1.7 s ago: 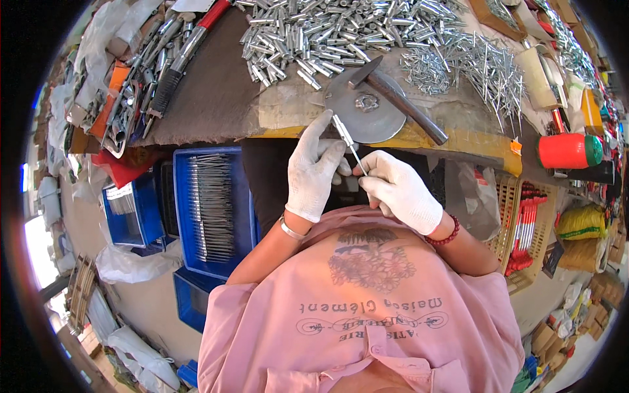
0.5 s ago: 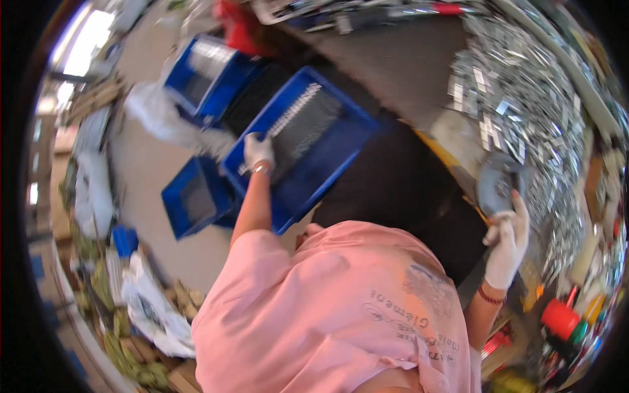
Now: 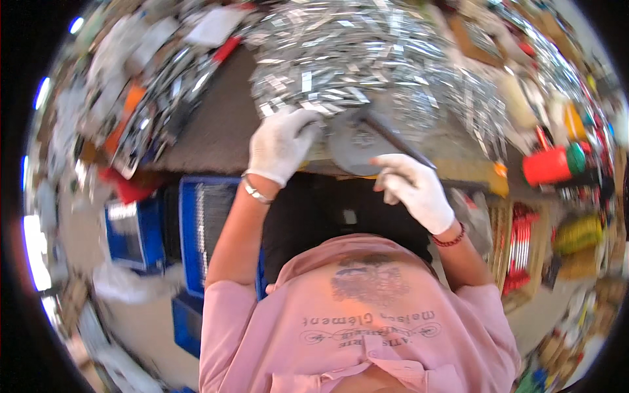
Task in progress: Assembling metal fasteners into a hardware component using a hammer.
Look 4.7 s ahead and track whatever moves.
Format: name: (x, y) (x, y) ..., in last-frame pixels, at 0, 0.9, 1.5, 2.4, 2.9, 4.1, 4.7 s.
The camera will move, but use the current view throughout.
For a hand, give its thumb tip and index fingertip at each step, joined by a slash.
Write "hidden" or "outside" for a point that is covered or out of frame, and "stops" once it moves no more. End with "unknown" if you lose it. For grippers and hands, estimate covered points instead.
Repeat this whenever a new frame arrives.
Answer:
thin metal rod: hidden (485, 138) (376, 161) (358, 155) (370, 157) (355, 154) (373, 156)
left hand: (314, 126)/(312, 119) (332, 161)/(333, 145) (342, 158)/(341, 152) stops
right hand: (387, 179)/(372, 163) (492, 143)/(494, 141) (393, 165)/(383, 159) (372, 159)/(371, 158) (399, 138)/(397, 135) (358, 155)/(358, 150) (399, 142)/(395, 121)

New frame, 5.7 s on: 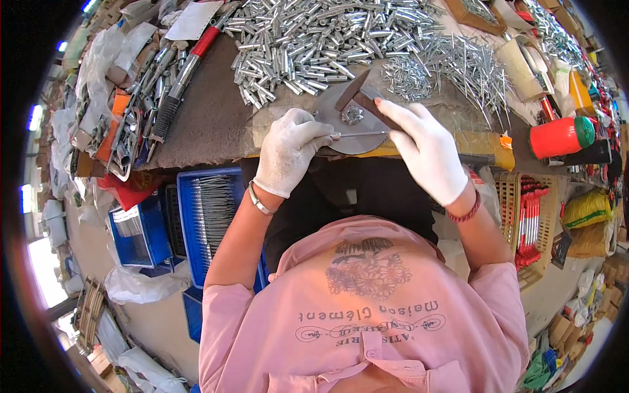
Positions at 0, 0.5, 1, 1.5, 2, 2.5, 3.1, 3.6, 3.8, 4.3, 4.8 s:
silver metal sleeve: (328, 136) (334, 135) (312, 141) (219, 245) hidden hidden hidden hidden hidden hidden hidden
thin metal rod: (364, 134) (353, 164) (333, 176) (233, 245) hidden hidden hidden hidden hidden hidden hidden
silver metal sleeve: hidden hidden hidden hidden hidden (258, 101) (317, 120) (334, 132) (332, 135) stops
thin metal rod: hidden hidden hidden hidden hidden hidden (463, 79) (385, 120) (360, 139) (359, 137) (366, 136)
left hand: (329, 141)/(327, 133) (320, 142)/(319, 118) (321, 162)/(300, 135) (224, 242)/(217, 243) (203, 245)/(195, 253) (269, 105)/(251, 92) (315, 127)/(327, 107) (336, 139)/(334, 133) (332, 145)/(330, 137) stops
right hand: (394, 135)/(382, 105) (366, 182)/(362, 172) (350, 194)/(338, 168) (382, 128)/(372, 106) (376, 137)/(361, 119) (378, 156)/(364, 144) (459, 86)/(466, 76) (408, 134)/(401, 124) (381, 142)/(381, 142) (381, 140)/(380, 139) (393, 107)/(390, 103)

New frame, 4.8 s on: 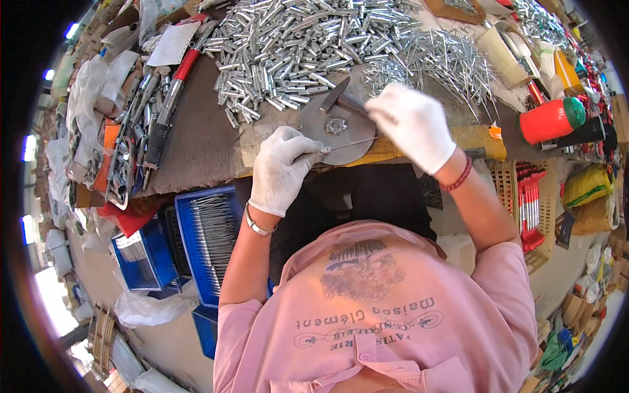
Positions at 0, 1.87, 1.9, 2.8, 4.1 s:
silver metal sleeve: (318, 151) (322, 149) (321, 149) (319, 152) (219, 268)
thin metal rod: (353, 143) (356, 145) (354, 145) (349, 156) (235, 268)
left hand: (317, 159)/(318, 150) (322, 154)/(319, 150) (322, 154)/(318, 149) (319, 154)/(318, 147) (221, 265)/(216, 269)
right hand: (377, 112)/(373, 108) (381, 123)/(368, 100) (383, 122)/(368, 101) (365, 162)/(372, 156) (377, 127)/(365, 109)

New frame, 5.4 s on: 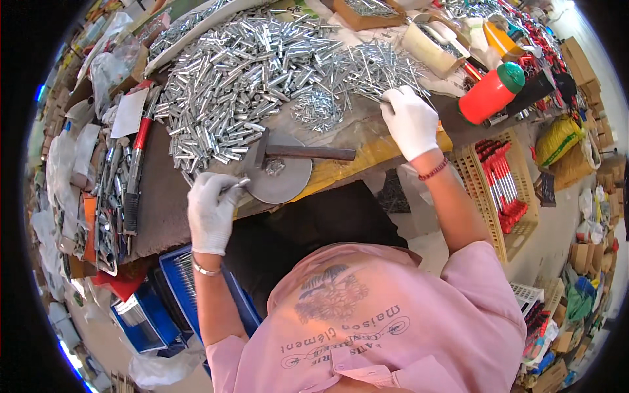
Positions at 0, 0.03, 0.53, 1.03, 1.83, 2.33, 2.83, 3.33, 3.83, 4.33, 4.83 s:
hammer with dark wooden handle: (298, 152) (298, 152) (298, 152) (298, 152) (298, 152) (298, 152) (298, 152) (298, 152) (298, 152) (296, 148) (307, 179)
silver metal sleeve: (237, 185) (243, 184) (257, 188) (261, 191) (264, 190) stops
thin metal rod: (374, 96) (374, 95) (403, 107) (291, 185) (280, 183) (294, 179) (297, 176) (279, 187) (288, 184) (298, 181) (291, 181)
left hand: (236, 189)/(233, 184) (241, 190)/(238, 185) (259, 191)/(255, 184) (265, 192)/(259, 189) stops
right hand: (384, 106)/(386, 102) (383, 103)/(385, 101) (406, 110)/(404, 107) (306, 180)/(295, 178) (292, 177)/(291, 180) (327, 125)/(326, 124) (304, 127)/(304, 125) (282, 182)/(278, 181) (280, 181)/(277, 180) (314, 156)/(296, 141) (323, 190)/(296, 165)

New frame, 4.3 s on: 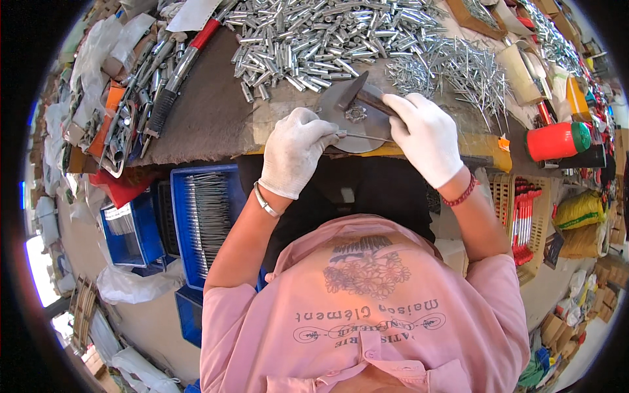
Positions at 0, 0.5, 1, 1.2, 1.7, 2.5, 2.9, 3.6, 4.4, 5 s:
hammer with dark wooden handle: (381, 105) (390, 139) (388, 119) (379, 118) (381, 104) stops
silver metal sleeve: (335, 134) (333, 133) (332, 135) (332, 134) (334, 134) (224, 184) (208, 254) hidden hidden hidden
thin metal rod: (370, 138) (364, 136) (368, 135) (365, 134) (355, 156) (253, 201) (225, 256) hidden hidden hidden
silver metal sleeve: hidden hidden hidden hidden hidden hidden hidden hidden (286, 114) (328, 126)
left hand: (334, 139)/(332, 132) (331, 139)/(330, 131) (331, 141)/(330, 133) (330, 142)/(331, 135) (324, 141)/(324, 125) (234, 194)/(221, 185) (213, 252)/(206, 255) (204, 155)/(197, 150) (288, 121)/(289, 108) (333, 132)/(331, 122)
right hand: (397, 121)/(387, 98) (400, 158)/(387, 120) (398, 143)/(382, 111) (389, 136)/(377, 105) (368, 172)/(370, 163) (391, 127)/(382, 99) (394, 121)/(384, 97) (382, 136)/(369, 119) (455, 94)/(454, 90) (466, 92)/(469, 88)

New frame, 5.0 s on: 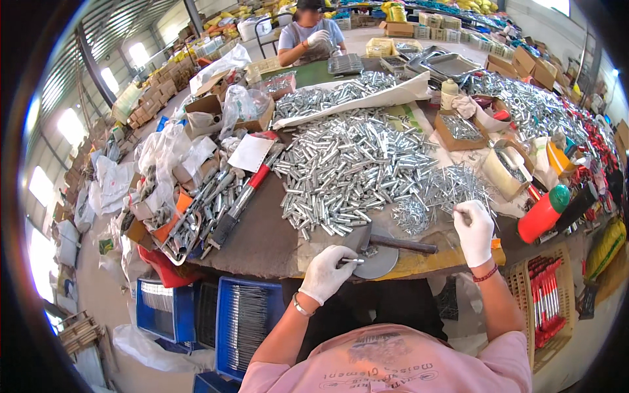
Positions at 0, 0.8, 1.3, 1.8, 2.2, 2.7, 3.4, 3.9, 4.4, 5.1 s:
hammer with dark wooden handle: (391, 243) (391, 243) (391, 243) (391, 243) (391, 243) (391, 243) (391, 243) (390, 243) (397, 267) (391, 252)
thin metal rod: (453, 209) (389, 265) (377, 262) (377, 267) (384, 266) (384, 265) (368, 270) (373, 267) (377, 266) (383, 266)
right hand: (456, 215)/(456, 211) (409, 265)/(408, 264) (395, 263)/(394, 263) (398, 264)/(392, 259) (407, 230)/(408, 230) (402, 230)/(400, 227) (371, 260)/(352, 242) (382, 259)/(370, 238) (403, 273)/(386, 261) (401, 265)/(387, 249)

